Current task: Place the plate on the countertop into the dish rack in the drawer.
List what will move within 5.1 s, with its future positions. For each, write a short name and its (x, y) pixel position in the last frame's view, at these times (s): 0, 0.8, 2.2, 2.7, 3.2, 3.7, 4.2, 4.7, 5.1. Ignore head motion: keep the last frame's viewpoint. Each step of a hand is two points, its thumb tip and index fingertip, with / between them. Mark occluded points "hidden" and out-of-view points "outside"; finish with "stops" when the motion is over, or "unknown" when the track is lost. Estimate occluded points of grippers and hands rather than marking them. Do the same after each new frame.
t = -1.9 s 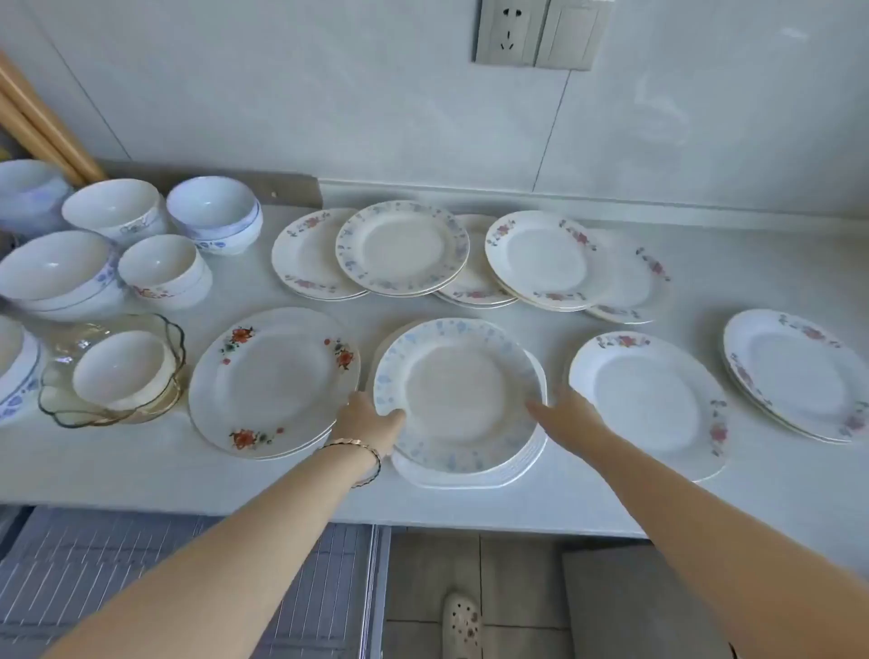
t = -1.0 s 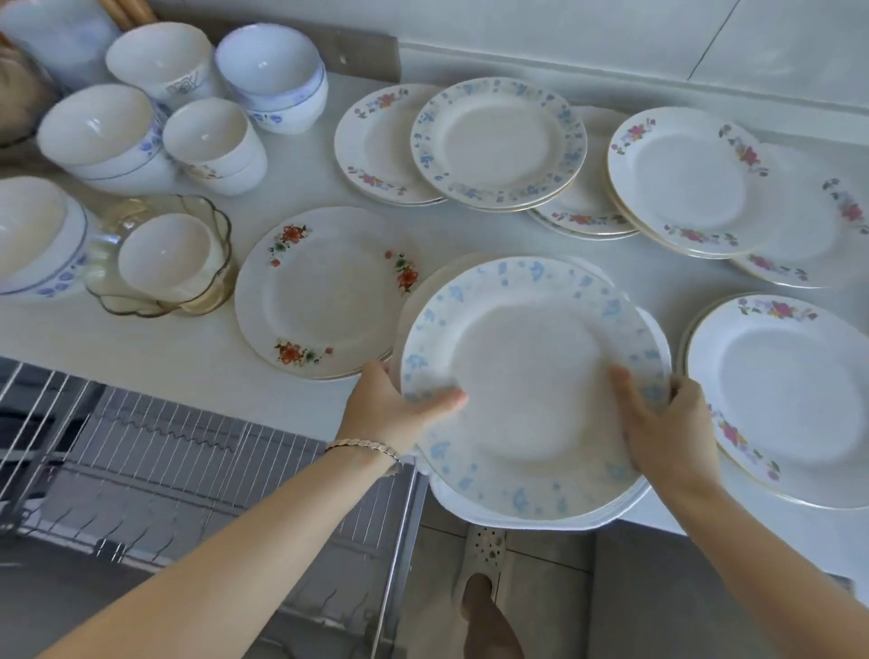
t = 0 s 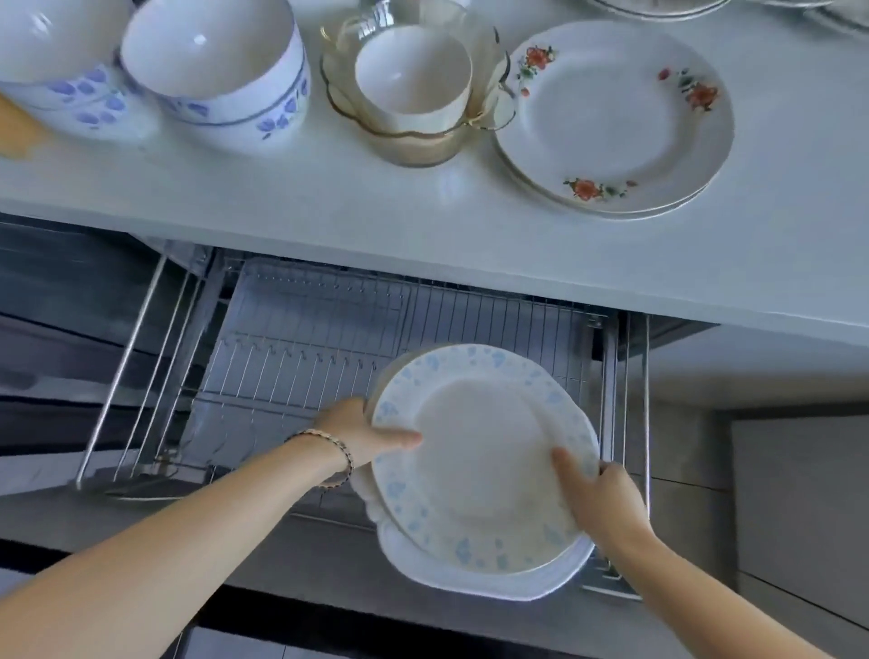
stack of white plates with blue-patterned top plate: (483, 462) (517, 354) (530, 359) (578, 328) (578, 328) (578, 328) (578, 328) (578, 328) hidden
white plates with orange flowers: (612, 118) (612, 118) (612, 118) (612, 118) (616, 118) (666, 164) (625, 460) (532, 419) (526, 363)
left hand: (426, 438)/(401, 433) (482, 358)/(456, 353) (464, 335)/(457, 325) (529, 246)/(548, 257) (557, 152)/(516, 154) (575, 204)/(553, 170) (483, 497)/(491, 413) (457, 432)/(452, 402) (459, 368)/(447, 338)
right hand: (556, 445)/(570, 476) (569, 345)/(587, 353) (582, 434)/(587, 401) (620, 333)/(592, 330) (706, 97)/(698, 128) (764, 186)/(756, 160) (760, 519)/(759, 474) (599, 456)/(596, 448) (579, 399)/(576, 395)

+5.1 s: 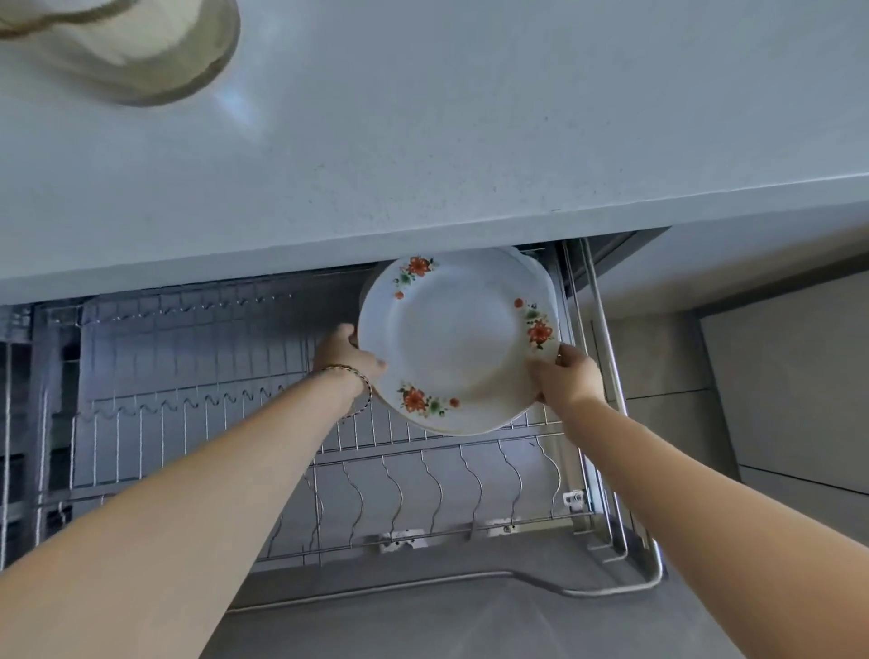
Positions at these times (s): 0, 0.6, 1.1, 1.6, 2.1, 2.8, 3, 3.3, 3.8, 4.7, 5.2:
white plates with orange flowers: (459, 337) (461, 327) (466, 323) (466, 319) (479, 314) stops
white plates with pink flowers: outside outside outside outside outside outside outside outside outside outside (722, 565)
left hand: (380, 366)/(359, 332) (383, 356)/(376, 333) (382, 366)/(381, 319) (377, 383)/(390, 357) (425, 387)/(428, 410) unknown
right hand: (532, 361)/(527, 358) (546, 359)/(547, 355) (530, 378)/(545, 356) (529, 380)/(510, 400) (556, 425)/(550, 444) unknown

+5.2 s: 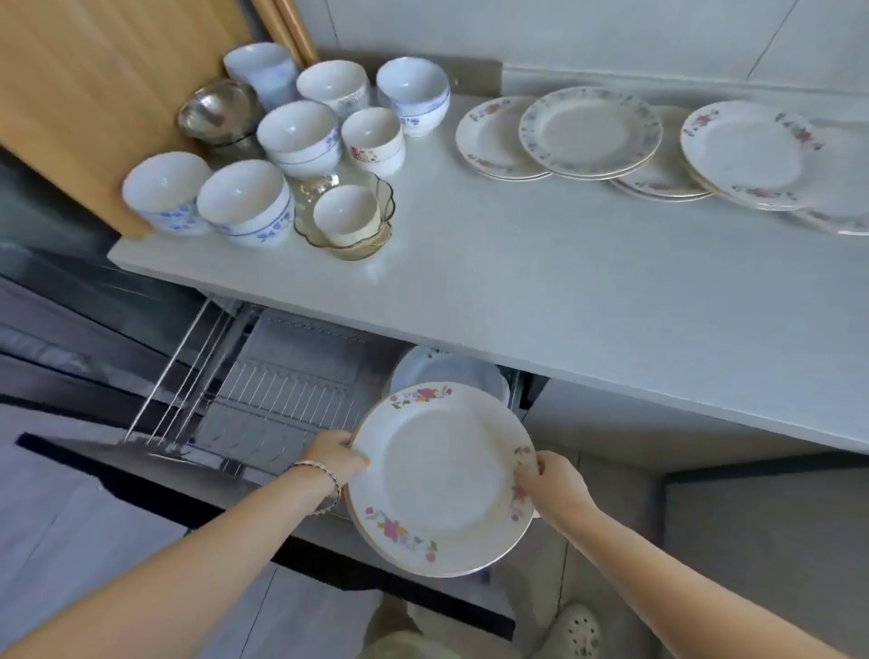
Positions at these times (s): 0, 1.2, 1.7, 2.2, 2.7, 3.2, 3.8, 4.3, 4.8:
white plates with pink flowers: (441, 478) (438, 401) (440, 396) (436, 395) (439, 377) stops
left hand: (359, 463)/(370, 458) (388, 375)/(392, 372) (390, 384)/(403, 359) (387, 387)/(394, 366) (520, 392)/(528, 411) outside outside outside outside
right hand: (524, 464)/(518, 479) (477, 428)/(482, 427) (476, 434)/(488, 425) (464, 435)/(480, 432) (600, 477)/(582, 476) outside outside outside outside

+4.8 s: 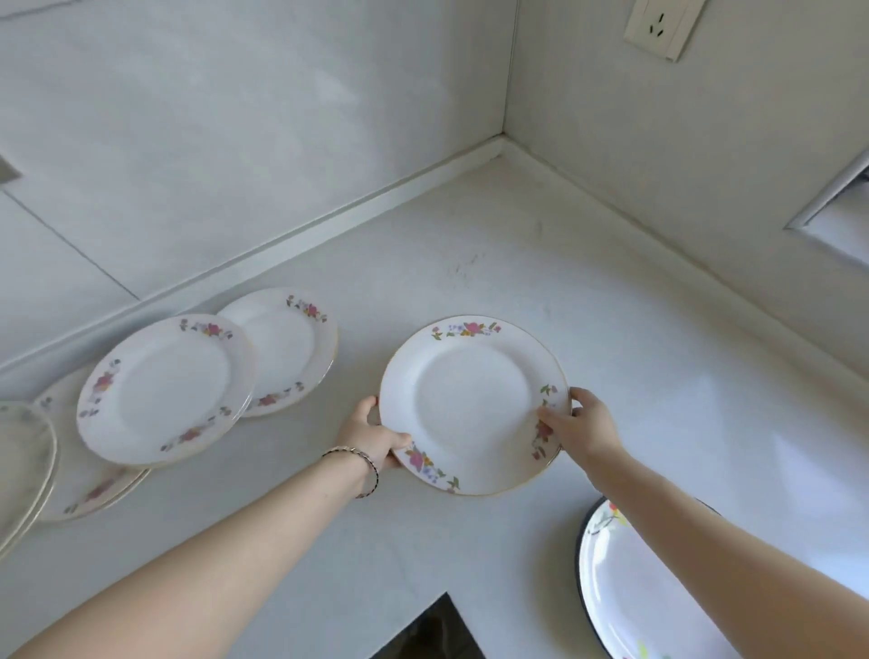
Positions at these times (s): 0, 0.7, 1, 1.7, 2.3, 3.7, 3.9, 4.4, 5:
white plates with pink flowers: (474, 405) outside outside outside outside outside stops
left hand: (405, 447)/(382, 400) outside outside outside outside outside outside outside (38, 551)/(55, 535)
right hand: (540, 410)/(547, 397) outside outside outside outside outside outside outside (234, 442)/(229, 436)

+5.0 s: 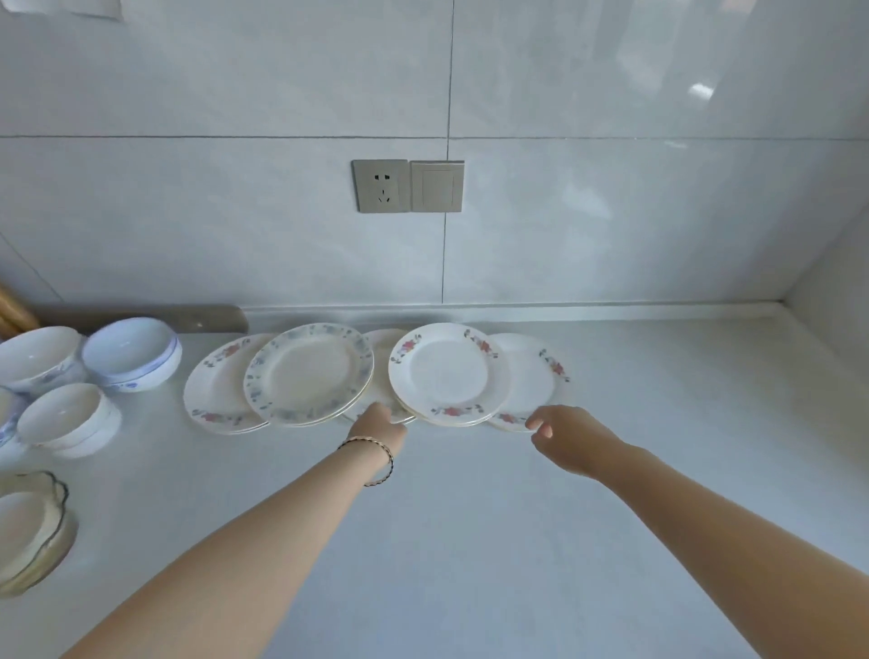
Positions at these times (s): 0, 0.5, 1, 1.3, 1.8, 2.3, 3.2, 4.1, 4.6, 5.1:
white plates with pink flowers: (449, 374) (449, 376) (478, 382) (505, 452) outside outside outside outside outside outside
left hand: (392, 427)/(395, 423) (401, 388)/(399, 376) (417, 388)/(416, 362) (429, 473)/(423, 433) outside outside outside outside outside outside
right hand: (540, 431)/(524, 425) (502, 379)/(505, 382) (540, 401)/(538, 407) (591, 473)/(577, 472) outside outside outside outside outside outside

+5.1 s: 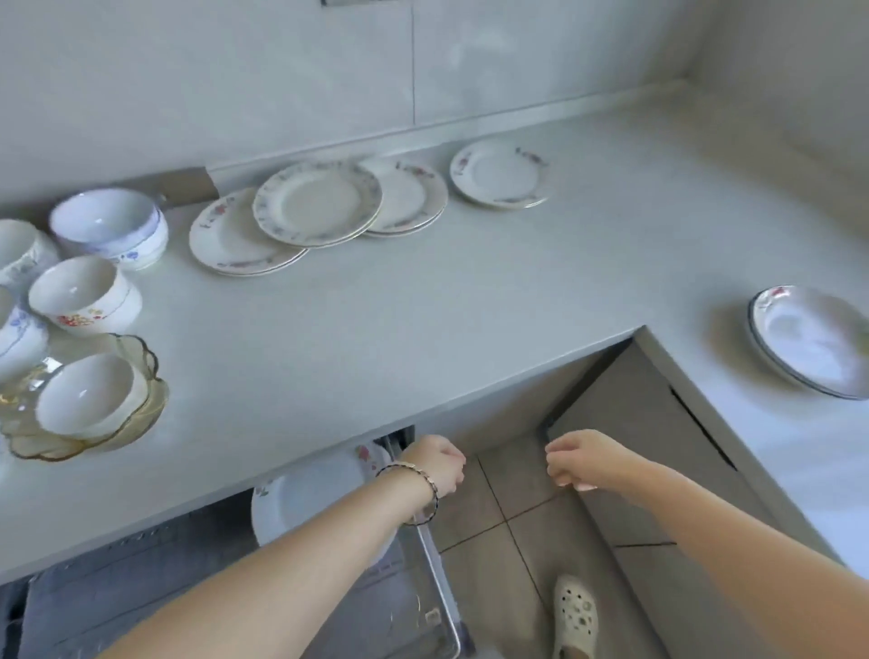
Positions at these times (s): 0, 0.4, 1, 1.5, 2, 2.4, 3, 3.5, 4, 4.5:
dark-rimmed tulip plates: (815, 341) (815, 341) (817, 345) (662, 372) (357, 561) (323, 546) (341, 488) (344, 499) (344, 499) hidden
left hand: (449, 458)/(472, 465) (683, 356)/(696, 358) (793, 363)/(780, 349) (641, 416)/(630, 397) (290, 644)/(284, 614) (255, 614)/(256, 585) (276, 536)/(270, 517) (273, 549)/(280, 554) (428, 390)/(445, 395) (535, 234)/(552, 234)
right hand: (560, 467)/(556, 473) (844, 334)/(817, 325) outside/(868, 349) (754, 380)/(730, 351) (420, 570)/(415, 533) (364, 556)/(364, 530) (371, 510)/(376, 497) (384, 541)/(387, 524) (522, 362)/(512, 362) (644, 200)/(627, 209)

